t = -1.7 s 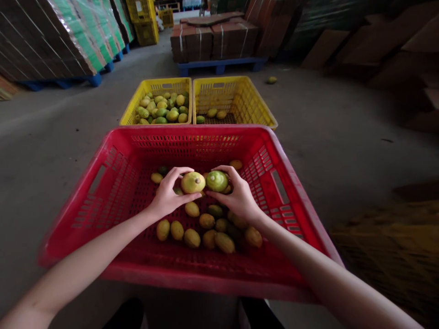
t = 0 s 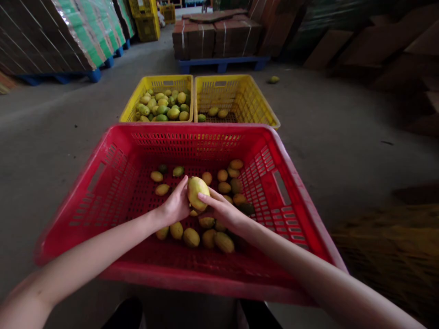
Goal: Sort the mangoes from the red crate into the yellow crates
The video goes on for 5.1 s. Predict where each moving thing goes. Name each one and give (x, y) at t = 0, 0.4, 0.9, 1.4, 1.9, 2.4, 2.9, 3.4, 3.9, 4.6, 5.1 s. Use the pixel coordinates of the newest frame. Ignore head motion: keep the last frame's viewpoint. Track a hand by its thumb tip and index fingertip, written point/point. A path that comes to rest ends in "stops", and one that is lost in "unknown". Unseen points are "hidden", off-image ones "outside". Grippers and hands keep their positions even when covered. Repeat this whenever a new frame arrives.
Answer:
yellow mango with a brown blemish: (198, 193) (206, 185) (212, 180) (215, 178) (212, 177) (233, 159) (238, 196) (237, 180) (232, 192) (228, 207) (227, 208)
light green mango: (197, 188) (190, 187) (190, 179) (191, 180) (191, 179) (198, 170) (186, 191) (197, 186) (204, 191) (183, 201) (186, 201)
left hand: (192, 176)/(204, 180) (195, 180)/(197, 176) (199, 191)/(193, 169) (198, 194)/(195, 171) (197, 193)/(194, 168) (206, 155)/(208, 158) (173, 173)/(189, 180) (210, 196)/(201, 172) (215, 206)/(205, 177) (181, 185)/(187, 173) (180, 182)/(185, 173)
right hand: (197, 193)/(192, 186) (209, 184)/(198, 181) (203, 193)/(212, 172) (206, 191)/(214, 170) (211, 185)/(212, 167) (223, 150)/(220, 149) (231, 188)/(228, 178) (226, 188)/(234, 171) (223, 199)/(232, 176) (232, 184)/(220, 182) (230, 182)/(225, 184)

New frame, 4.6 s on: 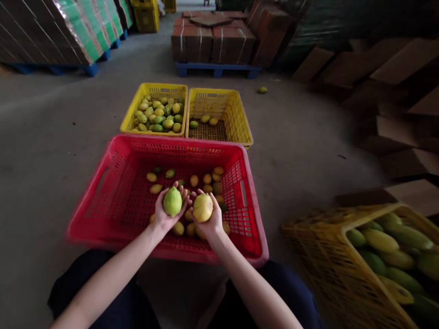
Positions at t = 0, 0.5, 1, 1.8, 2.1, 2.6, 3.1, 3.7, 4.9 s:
yellow mango with a brown blemish: (202, 207) (201, 208) (204, 208) (207, 191) (208, 193) (209, 206) stops
light green mango: (172, 202) (173, 203) (176, 205) (183, 189) (183, 190) (182, 198) (176, 204) (178, 206) (178, 207)
left hand: (171, 190)/(176, 181) (171, 188)/(175, 181) (175, 190)/(182, 189) (191, 200)/(185, 181) (190, 200)/(186, 183) (177, 188)/(190, 182) (172, 190)/(180, 179) (175, 191)/(181, 180) (177, 192)/(183, 186)
right hand: (207, 192)/(199, 190) (205, 190)/(201, 191) (207, 191)/(199, 193) (201, 197)/(208, 182) (199, 202)/(208, 186) (214, 188)/(199, 191) (213, 190)/(203, 187) stops

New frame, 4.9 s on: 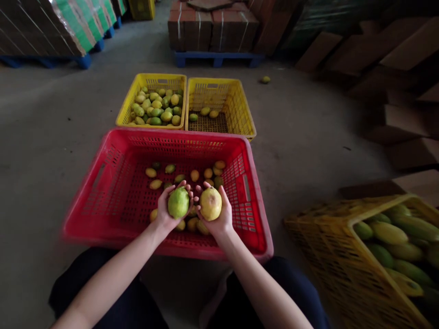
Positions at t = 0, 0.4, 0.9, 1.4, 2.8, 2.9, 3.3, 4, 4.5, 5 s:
yellow mango with a brown blemish: (211, 204) (206, 208) (196, 201) hidden hidden hidden hidden hidden hidden hidden
light green mango: (178, 203) (174, 199) (147, 193) (141, 189) (233, 87) (214, 106) hidden hidden hidden hidden
small yellow-green mango: (180, 178) (180, 178) (180, 178) (180, 178) (180, 178) (180, 178) (180, 178) (178, 177) (198, 165) (210, 174)
left hand: (177, 187)/(183, 181) (174, 184)/(180, 174) (158, 177)/(160, 167) (152, 176)/(154, 169) (183, 125)/(188, 131) unknown
right hand: (217, 184)/(205, 182) (213, 187)/(202, 183) (199, 192)/(194, 191) unknown

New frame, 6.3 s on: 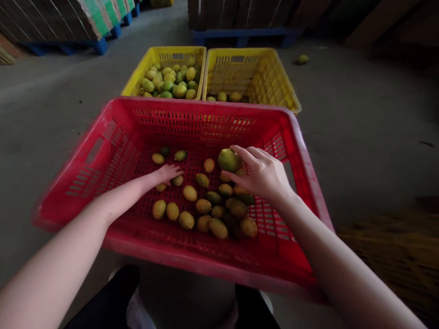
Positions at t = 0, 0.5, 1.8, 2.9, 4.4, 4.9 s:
small yellow-green mango: (229, 161) (219, 149) (204, 167) (206, 173) (208, 157) (210, 173)
wrinkled green mango: (177, 179) (178, 128) (179, 159) (181, 164) (182, 154) (173, 168)
left hand: (169, 185)/(183, 173) (176, 128)/(182, 133) (194, 177)/(185, 154) (177, 146)/(195, 173) (174, 147)/(185, 142) (175, 151)/(187, 160)
right hand: (224, 168)/(230, 148) (216, 148)/(219, 147) (198, 177)/(205, 161) (209, 155)/(197, 179) (214, 156)/(219, 149) (211, 154)/(208, 164)

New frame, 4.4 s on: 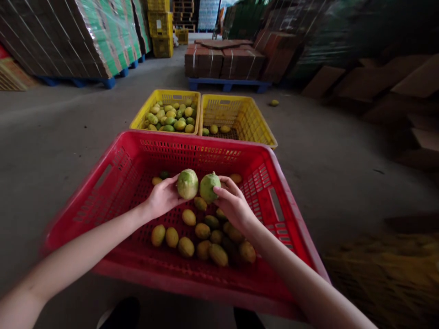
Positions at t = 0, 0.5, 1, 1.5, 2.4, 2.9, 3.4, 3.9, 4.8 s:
small yellow-green mango: (210, 187) (211, 200) (215, 199) (217, 204) (199, 193) (188, 186) (189, 190) (187, 186) (186, 194)
wrinkled green mango: (187, 184) (179, 195) (178, 194) (179, 193) (182, 207) (213, 186) (212, 188) (208, 186) (207, 198)
left hand: (179, 176)/(188, 172) (178, 179)/(189, 187) (179, 179)/(185, 181) (177, 181)/(190, 185) (187, 190)/(190, 197) (196, 199)/(191, 177) (198, 206)/(196, 181) (185, 177)/(187, 181) (191, 189)/(194, 188)
right hand: (215, 186)/(218, 180) (210, 183)/(208, 191) (215, 184)/(211, 192) (215, 187)/(210, 193) (171, 222)/(181, 195) (201, 196)/(216, 179) (204, 197)/(213, 178) (210, 189)/(211, 182) (209, 184)/(202, 188)

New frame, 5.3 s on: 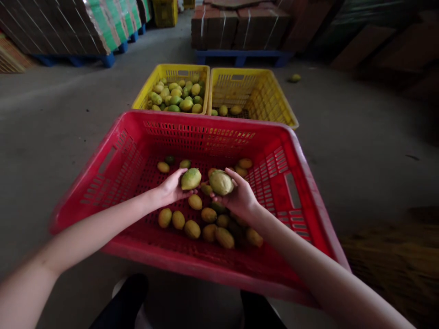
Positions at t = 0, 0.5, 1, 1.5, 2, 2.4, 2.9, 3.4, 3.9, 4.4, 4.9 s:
small yellow-green mango: (191, 179) (192, 176) (198, 174) (199, 168) (189, 176) (190, 178) (187, 194) (189, 182) (189, 106) hidden hidden
wrinkled green mango: (221, 183) (218, 183) (222, 173) (223, 169) (221, 183) (217, 185) (224, 199) (226, 184) (233, 183) (227, 187) (259, 106)
left hand: (189, 169)/(198, 176) (193, 164)/(196, 170) (205, 187)/(199, 165) (198, 170)/(197, 157) (188, 162)/(197, 171) (188, 163)/(199, 168) (199, 174)/(199, 190) (191, 172)/(197, 181) (189, 97)/(191, 113) (174, 181)/(170, 182) (165, 198)/(163, 195)
right hand: (222, 168)/(214, 174) (221, 169)/(215, 174) (212, 182)/(226, 164) (220, 174)/(231, 162) (220, 166)/(216, 172) (221, 169)/(211, 171) (218, 174)/(211, 192) (230, 167)/(224, 174) (235, 164)/(229, 173) (227, 170)/(226, 178) (271, 99)/(260, 109)

